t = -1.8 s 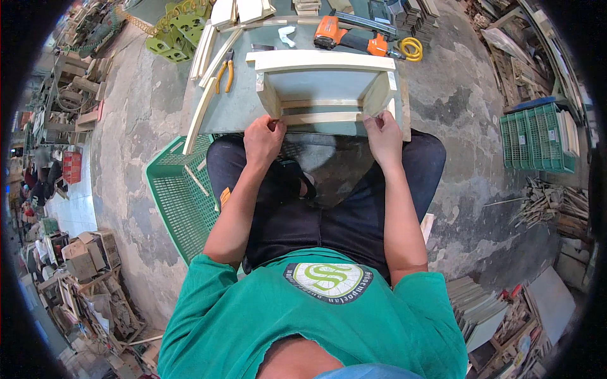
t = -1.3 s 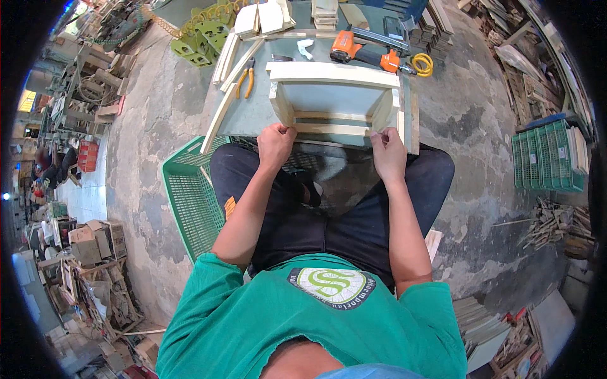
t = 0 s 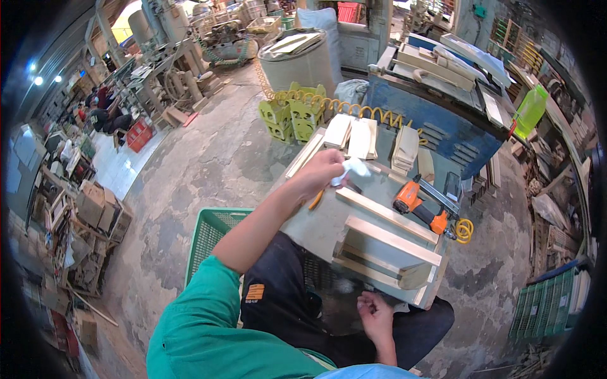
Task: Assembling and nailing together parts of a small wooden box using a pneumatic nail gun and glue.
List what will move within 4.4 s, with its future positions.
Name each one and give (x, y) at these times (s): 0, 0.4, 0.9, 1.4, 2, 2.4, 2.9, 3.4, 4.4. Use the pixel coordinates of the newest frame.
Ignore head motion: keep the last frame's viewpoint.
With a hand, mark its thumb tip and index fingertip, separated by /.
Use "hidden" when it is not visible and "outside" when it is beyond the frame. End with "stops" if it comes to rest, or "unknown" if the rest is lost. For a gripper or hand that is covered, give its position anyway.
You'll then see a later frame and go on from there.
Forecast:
small white glue bag: (353, 170) (355, 291) (363, 293) (369, 290) (364, 291) (387, 269) (364, 248) (357, 242) (354, 245)
left hand: (345, 172)/(348, 170) (348, 280)/(347, 294) (362, 309)/(355, 310) (363, 306)/(356, 304) (361, 309)/(355, 302) (355, 321)/(356, 308) (353, 306)/(356, 300) (348, 302)/(351, 298) (348, 303)/(351, 298)
right hand: (355, 306)/(361, 295) (371, 278)/(369, 272) (367, 296)/(371, 290) (371, 300)/(373, 294) (361, 303)/(366, 293) (385, 273)/(390, 261) (360, 252)/(366, 241) (356, 247)/(357, 236) (356, 251)/(355, 239)

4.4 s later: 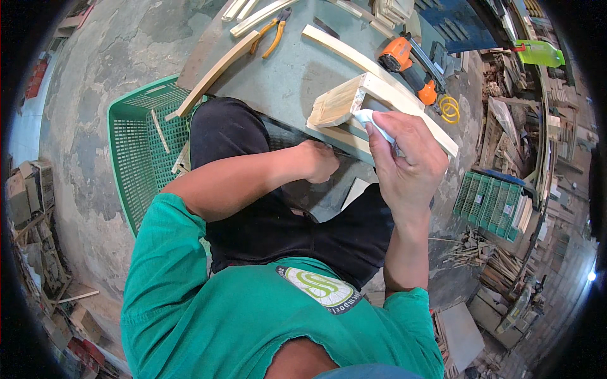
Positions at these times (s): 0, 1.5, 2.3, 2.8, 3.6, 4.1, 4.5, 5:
small white glue bag: (372, 121) (450, 182) (425, 203) (278, 89) (320, 98) hidden hidden hidden
narrow pale wooden slat: hidden hidden hidden hidden (376, 184) (409, 133) (399, 126) (397, 130)
left hand: (320, 176)/(320, 167) (317, 175)/(318, 162) (349, 206)/(355, 184) (274, 92)/(271, 79) (341, 188)/(359, 174) (342, 91)/(340, 85) (341, 82)/(335, 80) (341, 87)/(331, 90)
right hand: (371, 130)/(376, 114) (448, 183)/(454, 178) (420, 200)/(426, 199) (337, 198)/(342, 188) (406, 194)/(405, 181) (448, 164)/(445, 158) (439, 157)/(439, 155) (443, 160)/(442, 158)

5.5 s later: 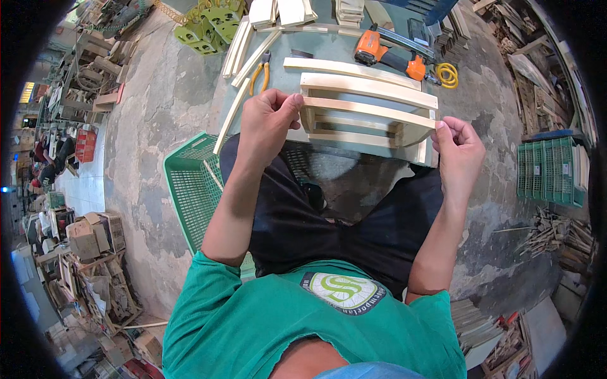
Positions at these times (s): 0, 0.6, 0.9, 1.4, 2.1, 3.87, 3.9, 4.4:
left hand: (300, 93)/(296, 107) (302, 104)/(298, 95) (298, 109)/(300, 98) (297, 108)/(298, 98) (414, 135)/(419, 118) (411, 129)/(412, 118) (411, 130)/(412, 118) (411, 133)/(417, 113)
right hand: (440, 122)/(440, 121) (435, 132)/(438, 123) (434, 132)/(436, 121) (433, 131)/(433, 121) (426, 146)/(435, 126) (421, 148)/(431, 126) (421, 148)/(431, 126) (426, 146)/(436, 125)

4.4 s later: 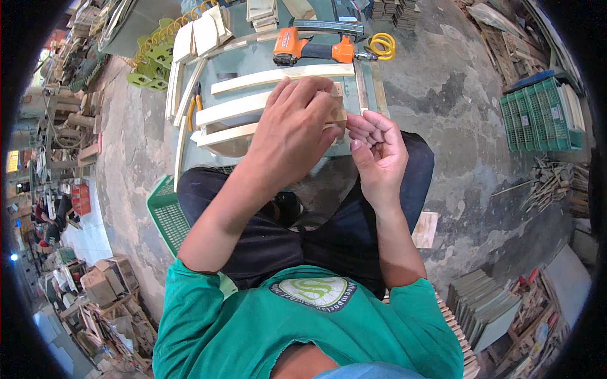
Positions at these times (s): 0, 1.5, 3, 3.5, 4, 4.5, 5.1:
orange pneumatic nail gun: (315, 46) (315, 46) (315, 46) (315, 46) (315, 46) (312, 47) (431, 60)
left hand: (332, 130)/(329, 107) (306, 128)/(301, 120) (308, 127)/(302, 121) (303, 127)/(302, 117) (302, 131)/(300, 121) (302, 135)/(302, 124) (310, 130)/(307, 117)
right hand: (352, 139)/(363, 111) (361, 136)/(365, 115) (353, 127)/(352, 118) (353, 127)/(351, 117) (362, 128)/(364, 107) (323, 59)/(312, 41) (425, 45)/(420, 68)

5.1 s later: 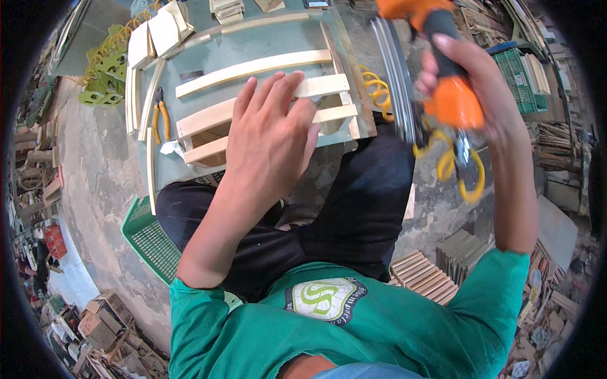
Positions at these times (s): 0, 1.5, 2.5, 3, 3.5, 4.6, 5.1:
orange pneumatic nail gun: (436, 52) (427, 78) (284, 52) stops
left hand: (308, 125)/(305, 112) (310, 124)/(309, 105) (227, 151)/(204, 146) (228, 148)/(208, 148) (232, 147)/(210, 147) (228, 151)/(210, 151) (228, 153)/(210, 152)
right hand: (433, 38)/(422, 58) (417, 58)/(419, 87) (259, 90)/(251, 71) (221, 151)/(214, 141) (223, 148)/(217, 139) (226, 146)/(215, 138) (256, 89)/(250, 66)

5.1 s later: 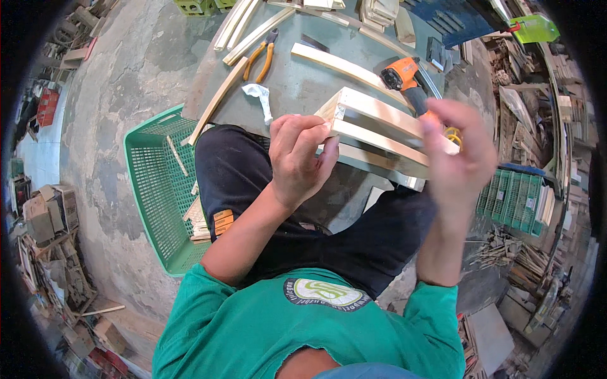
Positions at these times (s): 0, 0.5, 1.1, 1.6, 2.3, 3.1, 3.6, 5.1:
small wooden box frame: (387, 128) (387, 128) (387, 128) (387, 128) (387, 128) (387, 128) (387, 128) (374, 109)
small white glue bag: (259, 97) (259, 97) (259, 97) (259, 97) (259, 97) (259, 97) (259, 97) (249, 88)
orange pneumatic nail gun: (414, 90) (410, 90) (496, 139) (456, 226) (398, 189) (462, 205) (470, 98) (417, 76)
narrow pale wooden slat: (389, 145) (392, 148) (394, 149) (383, 138) (399, 149) (397, 146) (408, 151) (363, 140)
left hand: (331, 138)/(330, 129) (327, 137)/(325, 127) (331, 138)/(329, 131) (339, 138)/(336, 129) (342, 137)/(340, 131) (341, 140)/(338, 132) (353, 153)/(353, 118) (260, 102)/(240, 100)
right hand: (419, 119)/(430, 102) (417, 115)/(427, 86) (489, 157)/(490, 139) (451, 292)/(435, 285) (387, 235)/(381, 243) (452, 255)/(444, 243) (464, 123)/(476, 93) (406, 104)/(396, 74)

